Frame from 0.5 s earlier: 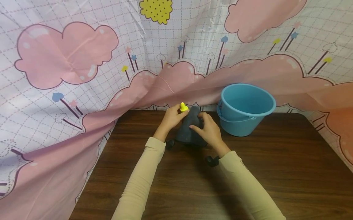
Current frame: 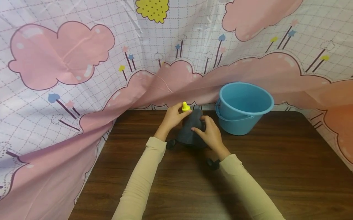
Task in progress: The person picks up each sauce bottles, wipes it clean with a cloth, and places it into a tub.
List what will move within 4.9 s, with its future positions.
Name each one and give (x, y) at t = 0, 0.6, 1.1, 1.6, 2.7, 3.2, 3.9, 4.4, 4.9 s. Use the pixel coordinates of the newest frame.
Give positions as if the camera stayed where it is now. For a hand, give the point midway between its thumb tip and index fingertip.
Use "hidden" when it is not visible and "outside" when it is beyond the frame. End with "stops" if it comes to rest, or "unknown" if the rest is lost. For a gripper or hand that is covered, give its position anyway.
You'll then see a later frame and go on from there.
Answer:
red sauce bottle with yellow cap: (186, 111) (188, 121) (187, 121) (185, 121) (184, 111) (187, 121) (186, 121) (185, 111) (186, 118)
dark gray cloth: (191, 131) (194, 138) (193, 138) (193, 135) (190, 130) (192, 136) (193, 134) (191, 128) (193, 132)
right hand: (199, 123) (200, 132) (200, 132) (200, 128) (196, 123) (199, 130) (201, 125) (198, 120) (200, 124)

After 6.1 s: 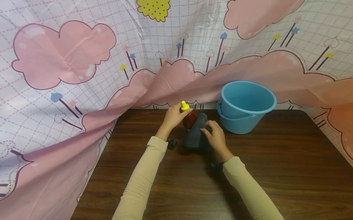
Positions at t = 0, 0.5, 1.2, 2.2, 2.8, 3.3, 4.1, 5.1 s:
red sauce bottle with yellow cap: (189, 121) (187, 110) (187, 110) (190, 120) (190, 121) (191, 121) (194, 122) (195, 124)
dark gray cloth: (197, 135) (193, 126) (193, 129) (196, 135) (195, 136) (197, 136) (202, 135) (203, 137)
left hand: (191, 108) (192, 108) (192, 109) (193, 109) (192, 108) (192, 109) (197, 110) (201, 112)
right hand: (204, 127) (200, 117) (201, 122) (203, 128) (202, 128) (205, 127) (210, 128) (210, 129)

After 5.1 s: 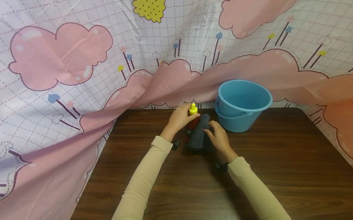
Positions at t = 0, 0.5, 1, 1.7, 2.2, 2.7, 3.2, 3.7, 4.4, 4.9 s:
red sauce bottle with yellow cap: (192, 123) (191, 124) (188, 125) (186, 124) stops
dark gray cloth: (201, 136) (207, 134) (210, 145) (202, 150) (204, 150) (204, 150) (207, 149) stops
left hand: (198, 111) (196, 109) (193, 109) (190, 108) stops
right hand: (207, 127) (213, 125) (209, 134) (199, 141) (202, 139) (202, 139) (211, 131) (231, 117) (258, 106) (271, 102)

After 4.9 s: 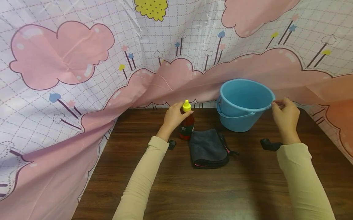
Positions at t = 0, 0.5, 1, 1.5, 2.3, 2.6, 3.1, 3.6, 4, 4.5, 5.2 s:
red sauce bottle with yellow cap: (187, 123) (187, 123) (187, 123) (187, 123) (187, 123) (187, 123) (187, 123) (187, 123) (188, 122) (187, 122) (191, 114)
left hand: (191, 107) (191, 108) (191, 108) (191, 108) (190, 112) (190, 112) (191, 112) (192, 110) (193, 111) (192, 111) (196, 102)

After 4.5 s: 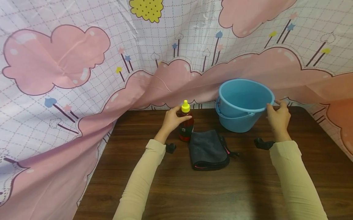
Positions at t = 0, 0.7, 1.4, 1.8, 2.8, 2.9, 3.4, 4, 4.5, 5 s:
red sauce bottle with yellow cap: (186, 123) (190, 116) (216, 89) (225, 83) (246, 89) (246, 91) (250, 99) (247, 103) (245, 106) (242, 105)
left hand: (190, 112) (195, 103) (223, 74) (231, 66) (254, 71) (254, 74) (256, 88) (251, 95) (248, 97) (245, 95)

